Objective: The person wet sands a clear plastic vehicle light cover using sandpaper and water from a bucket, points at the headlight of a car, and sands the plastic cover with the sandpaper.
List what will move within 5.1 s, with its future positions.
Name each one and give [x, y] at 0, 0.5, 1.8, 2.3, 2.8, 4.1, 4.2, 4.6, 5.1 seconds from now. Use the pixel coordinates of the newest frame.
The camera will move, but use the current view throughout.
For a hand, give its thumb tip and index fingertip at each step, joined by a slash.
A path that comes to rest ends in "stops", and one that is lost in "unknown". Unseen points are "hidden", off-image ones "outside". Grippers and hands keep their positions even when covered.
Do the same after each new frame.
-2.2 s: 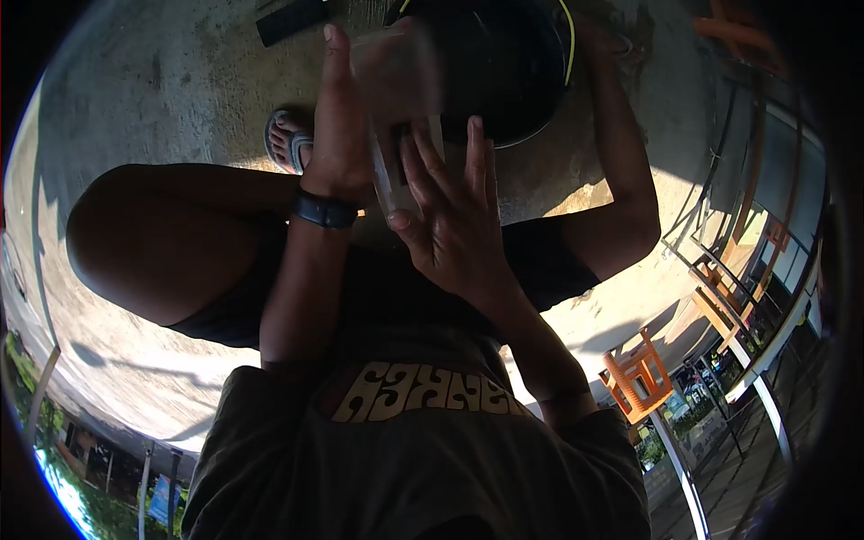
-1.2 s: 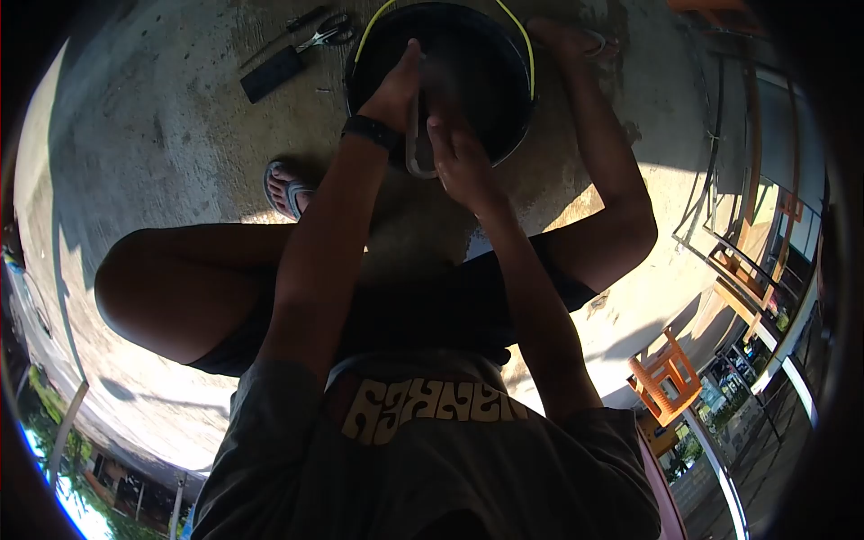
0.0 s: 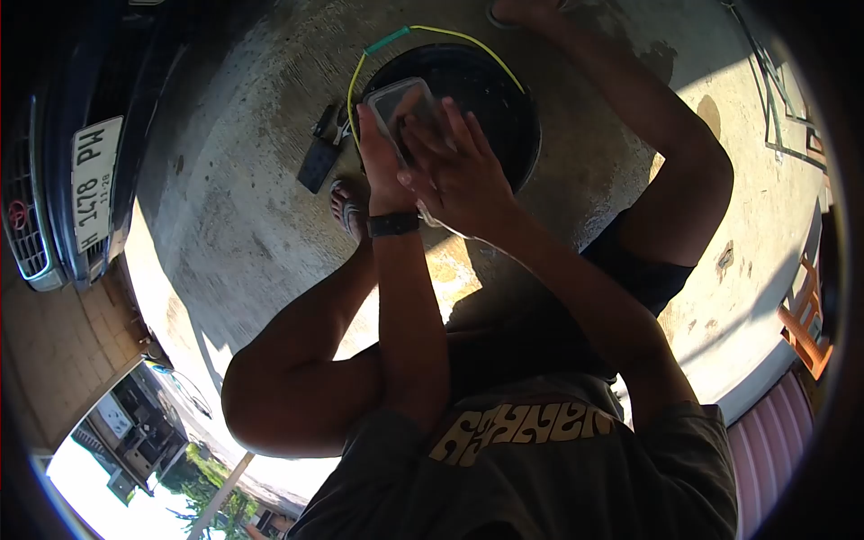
clear plastic light cover: [416, 142] [406, 156] [386, 159] [385, 158] [381, 165] [383, 159] [408, 167] [368, 160] [388, 156]
small dark sandpaper piece: [412, 132] [402, 152] [384, 174] [386, 160] [387, 168] [388, 172] [385, 173] [374, 178] [378, 160]
left hand: [351, 111]/[413, 90] [341, 111]/[410, 94] [303, 131]/[380, 95] [301, 131]/[372, 90] [314, 123]/[376, 95] [308, 120]/[375, 87] [309, 121]/[378, 85] [286, 124]/[361, 85] [310, 119]/[381, 84]
right hand: [402, 165]/[406, 123] [412, 194]/[403, 156] [411, 217]/[392, 183] [405, 186]/[383, 163] [404, 198]/[384, 181] [409, 192]/[385, 177] [398, 156]/[374, 137] [395, 188]/[368, 172] [399, 169]/[372, 155]

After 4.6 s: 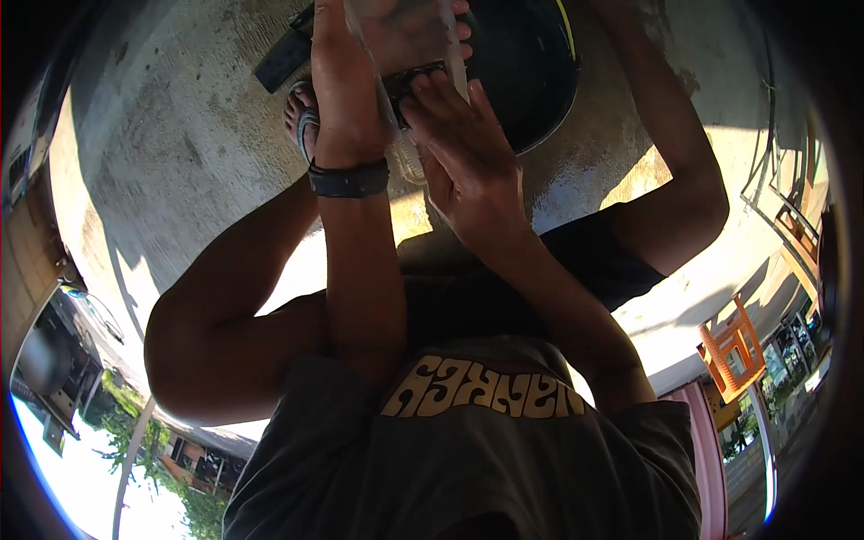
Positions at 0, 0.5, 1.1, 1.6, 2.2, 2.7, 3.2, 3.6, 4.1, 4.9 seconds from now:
clear plastic light cover: [412, 61] [430, 64] [433, 64] [421, 63] [373, 11] outside outside outside outside [274, 5]
small dark sandpaper piece: [409, 85] [421, 64] [435, 90] [416, 82] [405, 67] [372, 10] outside outside outside outside
left hand: outside outside outside/[459, 4] [331, 3]/outside outside unknown
right hand: [430, 106]/[408, 75] [442, 85]/[419, 56] [442, 109]/[430, 76] [432, 124]/[412, 93] [429, 120]/[400, 85] [393, 77]/[353, 44] [392, 41]/outside outside [353, 44]/[325, 18] [471, 84]/[473, 76]

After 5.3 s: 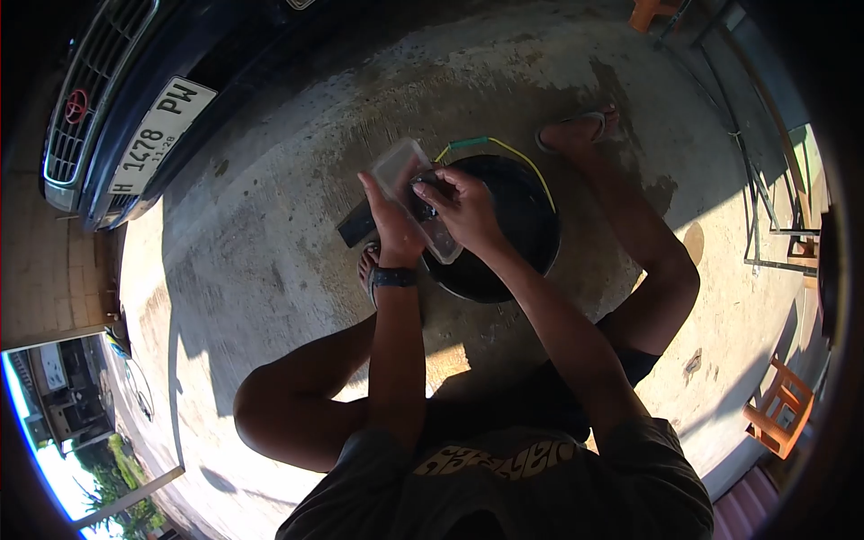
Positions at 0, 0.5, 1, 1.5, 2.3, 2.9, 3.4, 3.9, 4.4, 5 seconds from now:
clear plastic light cover: [419, 200] [394, 196] [405, 187] [417, 193] [412, 217] [434, 238] [459, 251] [468, 260] [437, 244] [439, 249]
small dark sandpaper piece: [424, 192] [430, 225] [418, 195] [444, 219] [445, 256] [498, 180] [503, 191] [486, 187] [493, 195] [477, 202]
left hand: [353, 175]/[412, 157] [324, 184]/[398, 146] [322, 179]/[403, 138] [348, 167]/[422, 144] [345, 173]/[422, 156] [440, 186]/[468, 180] [473, 197]/[478, 189] [477, 193]/[480, 197] [414, 180]/[415, 160] [416, 200]/[451, 202]
right hand: [416, 193]/[425, 183] [419, 218]/[460, 174] [417, 178]/[440, 142] [447, 228]/[431, 198] [448, 268]/[432, 240] [507, 180]/[498, 166] [515, 192]/[496, 178] [494, 183]/[484, 179] [505, 169]/[497, 181] [490, 166]/[500, 164]

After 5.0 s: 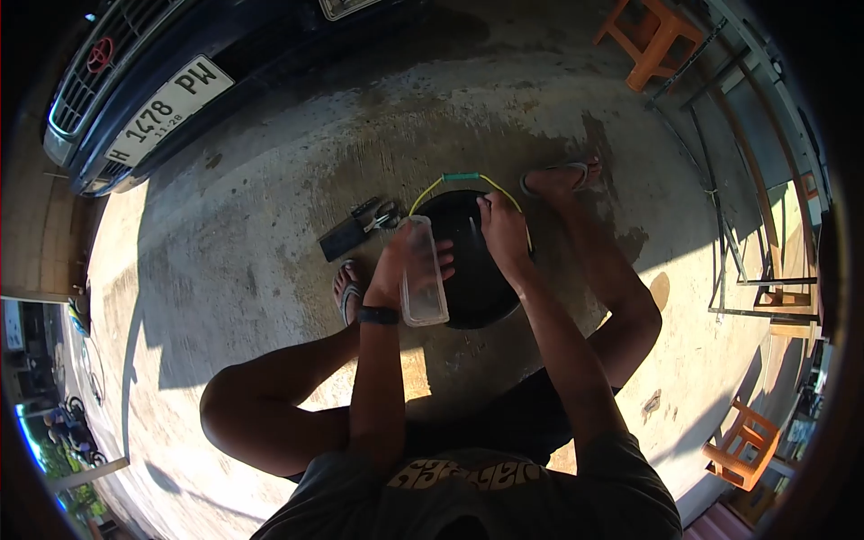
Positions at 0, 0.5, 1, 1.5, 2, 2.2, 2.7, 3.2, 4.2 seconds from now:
clear plastic light cover: [421, 271] [418, 277] [426, 276] [435, 279] [435, 282] [439, 284] [437, 290] [444, 289] [433, 282]
small dark sandpaper piece: [463, 232] [450, 236] [421, 257] [430, 251] [434, 249] [438, 243] [436, 249] [442, 255] [436, 296]
left hand: [407, 222]/[438, 229] [389, 231]/[420, 224] [397, 230]/[428, 219] [401, 230]/[431, 220] [399, 237]/[432, 232] [407, 232]/[441, 225] [405, 232]/[440, 228] [408, 231]/[443, 226] [408, 226]/[443, 226]
right hand: [479, 200]/[488, 200] [453, 259]/[446, 240] [421, 271]/[415, 251] [428, 271]/[419, 248] [425, 291]/[417, 265] [433, 277]/[424, 253] [435, 273]/[424, 255] [438, 288]/[427, 270] [438, 309]/[430, 291]

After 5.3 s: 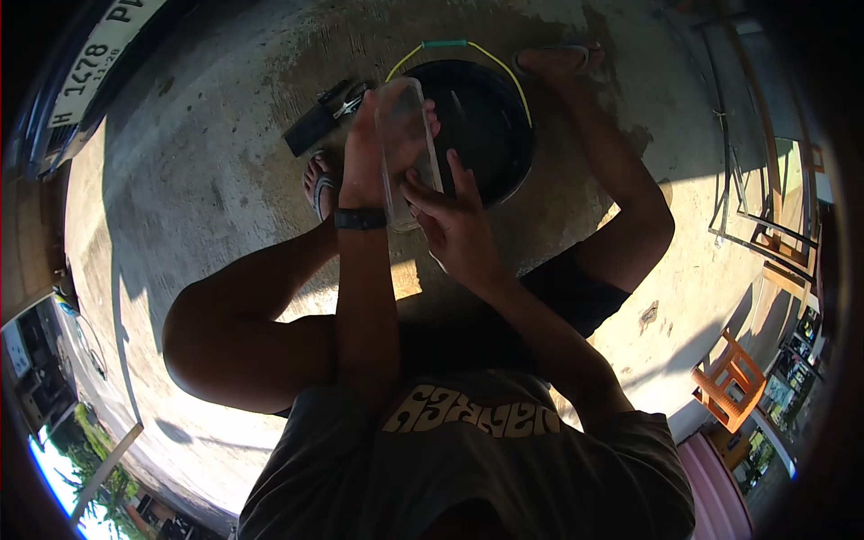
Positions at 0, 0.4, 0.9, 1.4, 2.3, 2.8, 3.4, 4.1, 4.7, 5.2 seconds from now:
clear plastic light cover: [408, 151] [418, 150] [413, 144] [419, 151] [432, 156] [429, 156] [420, 157] [421, 159] [427, 157] [424, 147]
small dark sandpaper piece: [416, 186] [429, 194] [417, 153] [426, 161] [427, 117] [431, 118] [420, 120] hidden hidden hidden
left hand: [369, 88]/[415, 84] [379, 86]/[424, 84] [367, 82]/[418, 75] [385, 84]/[434, 84] [389, 87]/[432, 84] [388, 93]/[433, 91] [377, 95]/[422, 90] [377, 93]/[425, 89] [373, 100]/[421, 91] [371, 89]/[417, 84]
right hand: [422, 200]/[410, 178] [432, 192]/[438, 167] [413, 194]/[413, 165] [432, 191]/[418, 164] [424, 149]/[428, 107] [419, 162]/[432, 113] [404, 171]/[422, 119] [400, 159]/[417, 111] [397, 156]/[402, 115] [403, 162]/[406, 118]

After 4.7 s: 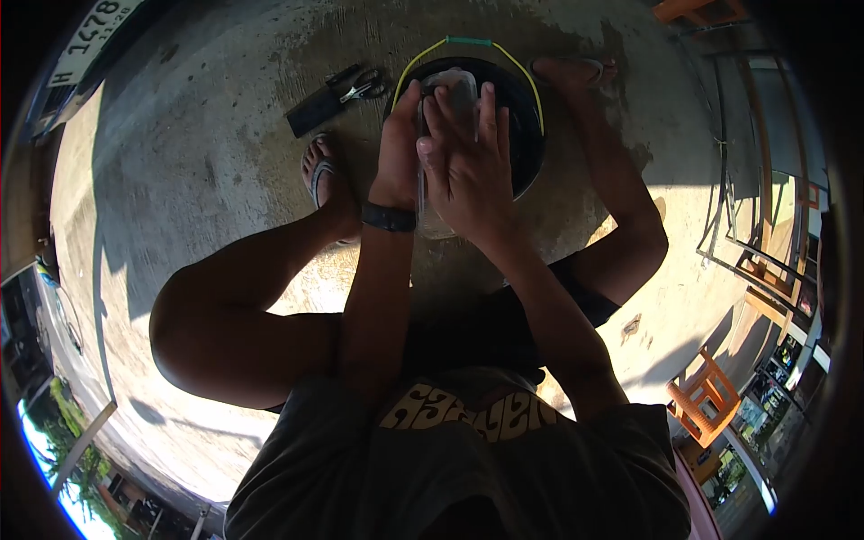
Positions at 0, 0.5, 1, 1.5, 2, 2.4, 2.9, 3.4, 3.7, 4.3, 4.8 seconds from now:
clear plastic light cover: [445, 154] [442, 143] [414, 132] [396, 127] [442, 169] [435, 180] [452, 122] [484, 143] [494, 143] [487, 152] [477, 150]
small dark sandpaper piece: hidden hidden [416, 161] [399, 175] [444, 171] [459, 152] [499, 104] [522, 156] [482, 130] [483, 129] [455, 158]
left hand: [398, 88]/[448, 86] [397, 77]/[442, 78] [360, 70]/[416, 63] [334, 62]/[396, 49] [428, 81]/[482, 90] [417, 65]/[488, 84] [321, 90]/[464, 63] [386, 76]/[507, 92] [416, 75]/[507, 92] [421, 86]/[498, 97] [419, 91]/[487, 98]
right hand: [421, 149]/[428, 108] [426, 156]/[431, 112] [428, 185]/[419, 150] [419, 200]/[406, 166] [459, 200]/[447, 163] [472, 169]/[471, 128] [505, 123]/[515, 89] [515, 159]/[524, 136] [484, 144]/[497, 124] [506, 168]/[475, 140] [489, 190]/[456, 164]

